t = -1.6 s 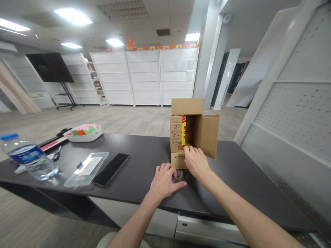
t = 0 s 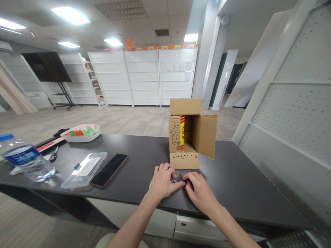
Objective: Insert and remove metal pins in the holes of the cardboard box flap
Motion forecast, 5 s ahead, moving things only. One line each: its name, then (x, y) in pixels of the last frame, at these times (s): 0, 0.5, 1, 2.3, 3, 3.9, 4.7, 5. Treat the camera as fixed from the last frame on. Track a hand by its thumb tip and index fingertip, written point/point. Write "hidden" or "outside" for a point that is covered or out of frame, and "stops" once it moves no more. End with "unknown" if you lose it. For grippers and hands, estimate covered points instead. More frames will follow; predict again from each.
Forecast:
thin metal pin: hidden hidden (188, 157) (188, 155) (185, 177) hidden hidden hidden
left hand: (184, 184)/(174, 179) (184, 185)/(174, 179) (184, 185)/(174, 179) (184, 185)/(174, 178) (182, 183)/(174, 179) (183, 184)/(174, 179) (183, 183)/(175, 178) (177, 170)/(173, 175)
right hand: (188, 182)/(184, 183) (193, 165)/(190, 163) (192, 157)/(190, 157) (192, 157)/(190, 155) (189, 179)/(187, 179) (189, 180)/(182, 178) (189, 179)/(183, 177) (188, 176)/(185, 178)

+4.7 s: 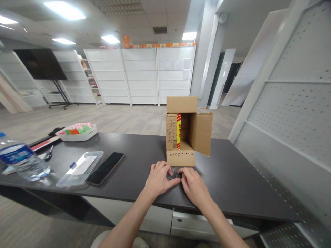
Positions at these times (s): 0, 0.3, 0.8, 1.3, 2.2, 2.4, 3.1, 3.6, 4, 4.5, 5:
thin metal pin: hidden hidden hidden hidden hidden hidden (171, 171) (171, 171) (171, 169) (169, 168) (162, 159)
left hand: (179, 180)/(171, 176) (173, 168)/(169, 173) (167, 167)/(164, 176) (169, 166)/(165, 175) (166, 171)/(167, 171) (166, 174)/(168, 173) (169, 175)/(170, 174) (168, 175)/(169, 173) (168, 171)/(167, 173) (167, 168)/(166, 171) (162, 159)/(164, 159)
right hand: (185, 176)/(179, 175) (184, 174)/(181, 175) (185, 175)/(183, 175) (176, 181)/(174, 172) (173, 180)/(170, 174) (173, 180)/(169, 175) (176, 178)/(173, 176) (177, 178)/(175, 177) (180, 171)/(179, 170) stops

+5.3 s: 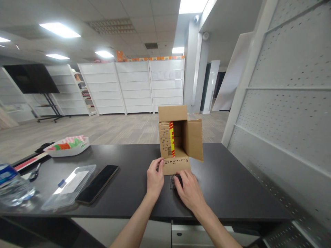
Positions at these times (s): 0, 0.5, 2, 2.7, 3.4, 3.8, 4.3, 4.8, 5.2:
thin metal pin: (163, 161) (166, 162) (170, 162) (169, 163) hidden hidden hidden hidden hidden
thin metal pin: hidden hidden hidden hidden (171, 182) (170, 182) (167, 178) (162, 173) (163, 161)
left hand: (162, 162)/(164, 160) (164, 162)/(166, 159) (171, 165)/(173, 162) (168, 165)/(168, 166) (170, 188)/(171, 181) (167, 188)/(168, 184) (161, 182)/(163, 185) (158, 175)/(157, 177) (161, 163)/(158, 161)
right hand: (176, 178)/(176, 178) (176, 178)/(175, 178) (176, 178)/(175, 179) (176, 178)/(176, 180) (184, 179)/(179, 180) (180, 178)/(178, 179) stops

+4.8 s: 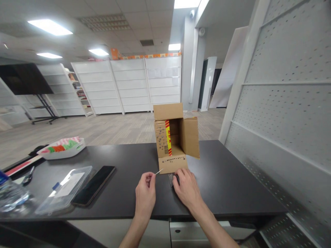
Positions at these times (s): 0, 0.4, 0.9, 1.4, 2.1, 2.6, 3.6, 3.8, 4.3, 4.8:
thin metal pin: (159, 172) (159, 160) (164, 159) (166, 160) (167, 161) (167, 161) hidden hidden hidden hidden
left hand: (154, 175)/(154, 176) (157, 162)/(155, 160) (162, 160)/(163, 160) (164, 162)/(167, 161) (165, 165)/(168, 162) (165, 165)/(168, 163) (156, 164)/(159, 162) stops
right hand: (176, 176)/(175, 178) (176, 176)/(176, 178) (176, 177)/(175, 178) (176, 177)/(175, 179) (176, 177)/(175, 179) (176, 178)/(174, 179) (173, 188)/(165, 179) (173, 187)/(165, 179) (172, 185)/(164, 178) (169, 185)/(164, 178)

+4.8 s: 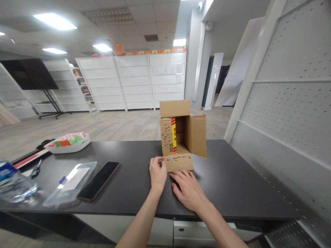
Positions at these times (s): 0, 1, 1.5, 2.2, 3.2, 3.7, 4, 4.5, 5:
thin metal pin: hidden (175, 165) (178, 158) (175, 159) (173, 160) (172, 160) hidden hidden hidden
right hand: (174, 183)/(169, 176) (176, 166)/(172, 168) (184, 155)/(180, 156) (178, 161)/(174, 159) (175, 164)/(173, 165) (176, 164)/(172, 161) (177, 163)/(174, 163) (180, 175)/(175, 172) (180, 180)/(174, 179)

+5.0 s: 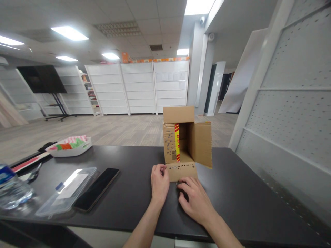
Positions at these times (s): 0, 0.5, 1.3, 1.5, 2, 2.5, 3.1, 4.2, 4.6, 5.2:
thin metal pin: hidden hidden hidden hidden hidden (173, 184) (182, 171) (180, 166) (178, 167) (177, 167)
right hand: (183, 192)/(177, 191) (183, 195)/(176, 192) (178, 198)/(171, 193) (177, 196)/(171, 193) (179, 191)/(173, 191) (180, 190)/(172, 188) (187, 177)/(182, 173) (185, 167)/(183, 165) (182, 169)/(179, 167) (181, 170)/(176, 168)

